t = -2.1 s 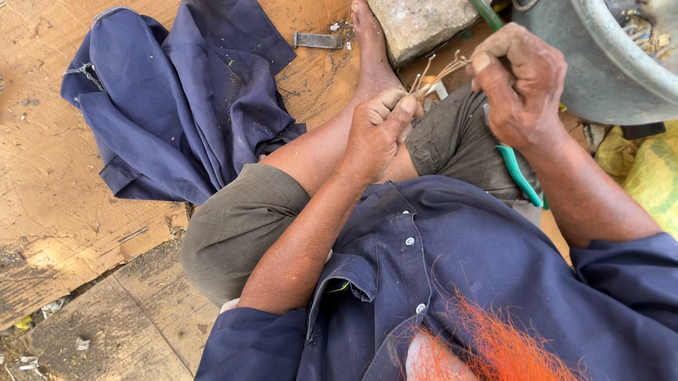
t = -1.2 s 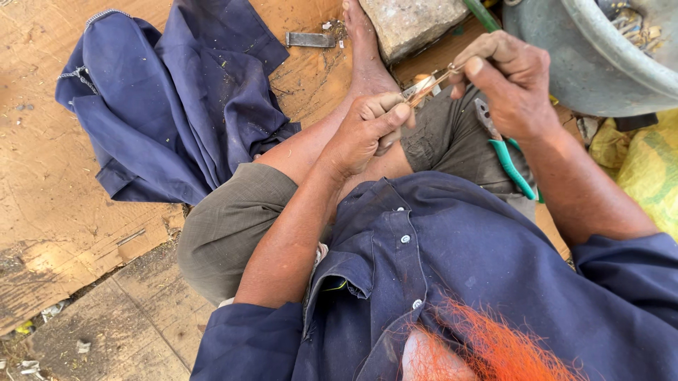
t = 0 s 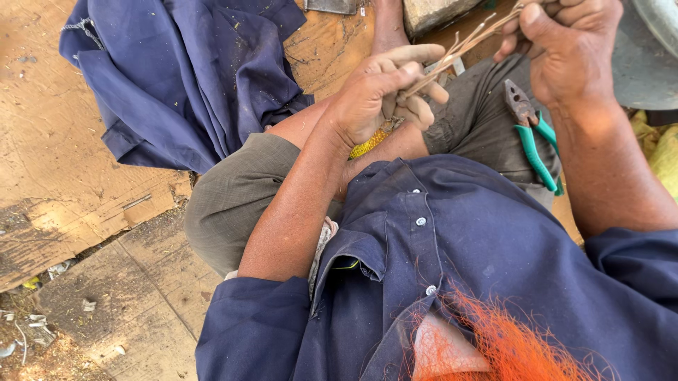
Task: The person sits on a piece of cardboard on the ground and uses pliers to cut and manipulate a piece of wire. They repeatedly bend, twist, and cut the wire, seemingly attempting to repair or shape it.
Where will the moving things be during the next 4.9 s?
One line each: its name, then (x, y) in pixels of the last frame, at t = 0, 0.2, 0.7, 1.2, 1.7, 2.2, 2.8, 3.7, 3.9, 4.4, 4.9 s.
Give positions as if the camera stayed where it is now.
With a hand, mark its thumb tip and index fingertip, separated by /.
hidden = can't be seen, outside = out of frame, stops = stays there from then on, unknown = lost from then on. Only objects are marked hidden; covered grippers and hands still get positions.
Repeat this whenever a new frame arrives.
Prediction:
bundle of copper wires: (453, 55) (453, 42) (412, 48) (414, 78) (409, 94) outside outside outside outside outside (387, 34)
left hand: (413, 67)/(440, 53) (393, 51)/(427, 38) (387, 37)/(409, 35) (401, 46)/(411, 40) (411, 54)/(429, 62) outside/(410, 8) (405, 8)/(398, 9) (388, 14)/outside (398, 10)/outside (400, 2)/(397, 18) (401, 6)/(407, 29)
right hand: (525, 5)/(521, 12) (527, 11)/(525, 18) (461, 80)/(449, 68) (432, 113)/(434, 119) (414, 102)/(404, 116) outside outside (492, 4)/outside outside (485, 5)/outside (486, 3)/outside

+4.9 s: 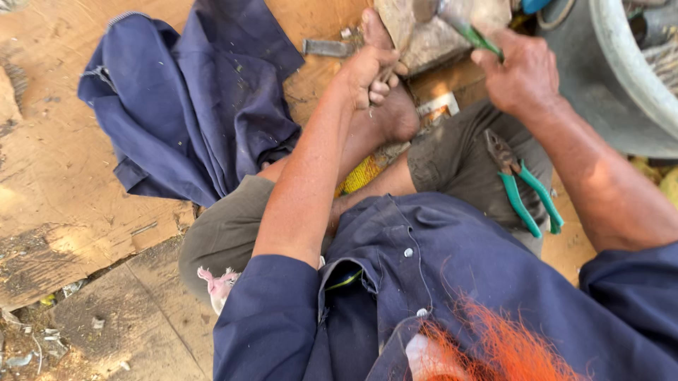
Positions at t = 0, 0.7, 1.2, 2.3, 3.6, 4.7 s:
bundle of copper wires: (381, 77) (390, 79) (393, 101) (405, 100) (427, 102) (439, 96)
green-handled hammer: (468, 32) (464, 36) (492, 71) stops
left hand: (395, 53)/(401, 73) (387, 61)/(405, 73) (385, 85)/(397, 83) (391, 85)/(394, 97) (413, 109)/(434, 139) (427, 115)/(447, 151)
right hand: (476, 58)/(482, 34) (471, 63)/(479, 34) (434, 157)/(424, 147) (443, 156)/(446, 135) (443, 161)/(448, 154) (475, 141)/(462, 124)

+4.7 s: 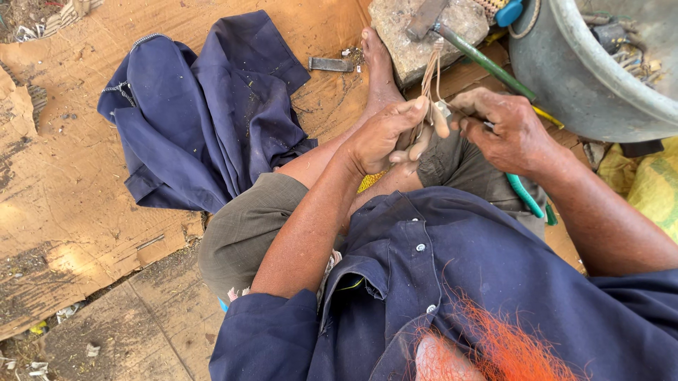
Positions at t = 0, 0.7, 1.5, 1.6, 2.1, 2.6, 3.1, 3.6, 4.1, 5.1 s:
bundle of copper wires: (430, 83) (433, 78) (411, 112) (409, 120) (408, 109) (413, 111) (411, 107) (410, 103) (434, 102) (446, 125)
left hand: (421, 97)/(441, 131) (419, 99)/(432, 105) (406, 86)/(416, 92) (400, 84)/(413, 98) (399, 85)/(411, 104) (406, 90)/(416, 108) (405, 88)/(418, 105) (403, 95)/(412, 114) (430, 106)/(431, 107) (443, 129)/(446, 116)
right hand: (464, 123)/(452, 107) (441, 117)/(449, 111) (425, 129)/(423, 119) (422, 134)/(419, 122) (433, 132)/(432, 128) (427, 143)/(423, 133) (420, 141)/(418, 136) (418, 137)/(417, 134) (441, 132)/(438, 123) (437, 133)/(450, 133)

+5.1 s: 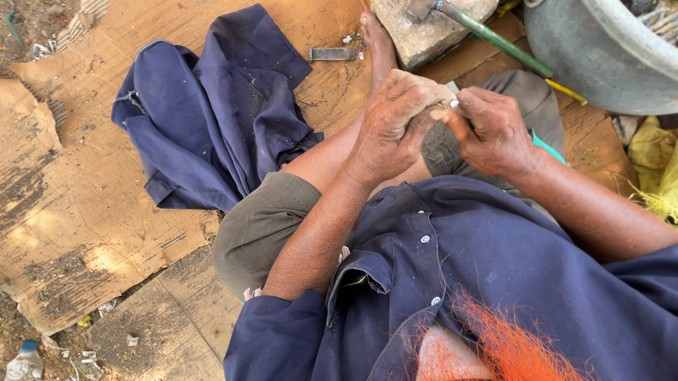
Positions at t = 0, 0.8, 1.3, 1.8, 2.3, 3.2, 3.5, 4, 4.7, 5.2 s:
bundle of copper wires: (450, 106) (437, 104) (443, 110) (445, 110) (445, 111) (423, 114) (414, 108) (420, 122) (424, 114) (419, 121)
left hand: (445, 111)/(448, 97) (440, 103)/(442, 96) (447, 118)/(447, 100) (447, 117)/(448, 102) (445, 117)/(445, 105) (418, 85)/(433, 91) (397, 73)/(417, 77) (405, 81)/(428, 100) (424, 88)/(417, 82) (411, 90)/(423, 83)
right hand: (442, 115)/(456, 114) (437, 134)/(439, 125) (451, 120)/(456, 116) (448, 137)/(450, 124) (445, 142)/(457, 133) (452, 126)/(461, 119) (448, 122)/(449, 113) (442, 128)/(433, 131) (435, 120)/(437, 113) (437, 133)/(432, 123)

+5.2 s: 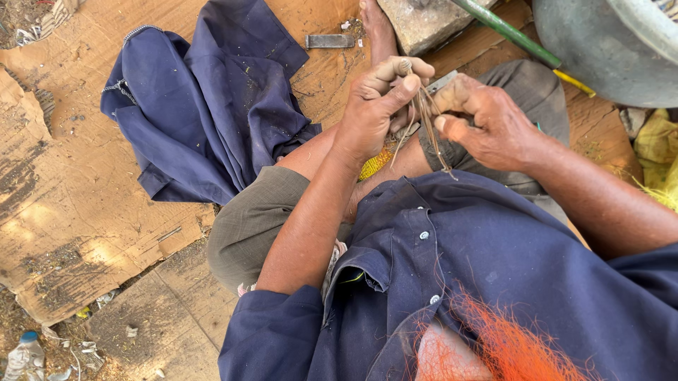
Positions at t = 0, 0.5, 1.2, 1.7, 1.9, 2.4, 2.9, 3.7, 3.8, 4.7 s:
bundle of copper wires: (423, 111) (412, 120) (426, 106) (417, 102) (424, 96) (431, 90) (436, 96) (442, 93) (442, 92) (444, 98)
left hand: (415, 78)/(427, 72) (408, 77)/(434, 67) (424, 78)/(444, 56) (413, 75)/(418, 84) (413, 80)/(414, 96) (438, 93)/(434, 94) (436, 95)/(443, 84) (443, 102)/(452, 90) (444, 101)/(454, 89) (445, 96)/(451, 92)
right hand: (441, 124)/(436, 114) (439, 123)/(442, 104) (441, 121)/(435, 115) (431, 126)/(433, 121) (447, 118)/(451, 106) (464, 115)/(465, 107) (442, 128)/(445, 119) (457, 121)/(453, 121) (464, 116)/(457, 115) (454, 130)/(449, 113)

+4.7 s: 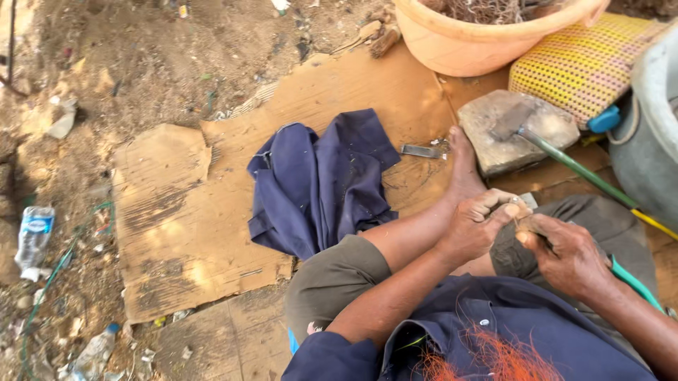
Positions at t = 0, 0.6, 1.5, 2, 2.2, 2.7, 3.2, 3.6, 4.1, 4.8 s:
bundle of copper wires: (516, 210) (508, 201) (479, 184) (416, 208) (412, 239) (409, 247) (407, 244) (405, 244) (405, 244) (406, 235)
single wire strand: hidden hidden (510, 221) (499, 231) (517, 214) (507, 226) (494, 242) (480, 259) (499, 269) outside
left hand: (517, 208)/(523, 206) (508, 200)/(513, 200) (483, 181)/(489, 181) (418, 176)/(426, 179) (407, 204)/(415, 209) (406, 214)/(411, 220) (406, 212)/(411, 218) (406, 211)/(410, 217) (409, 211)/(412, 218) (434, 176)/(450, 174)
right hand: (523, 239)/(519, 223) (520, 233)/(517, 221) (524, 238)/(525, 230) (513, 247)/(512, 238) (523, 239)/(524, 230) (576, 275)/(576, 280) (540, 280)/(546, 275) (489, 298)/(490, 296) (512, 303)/(512, 306) outside

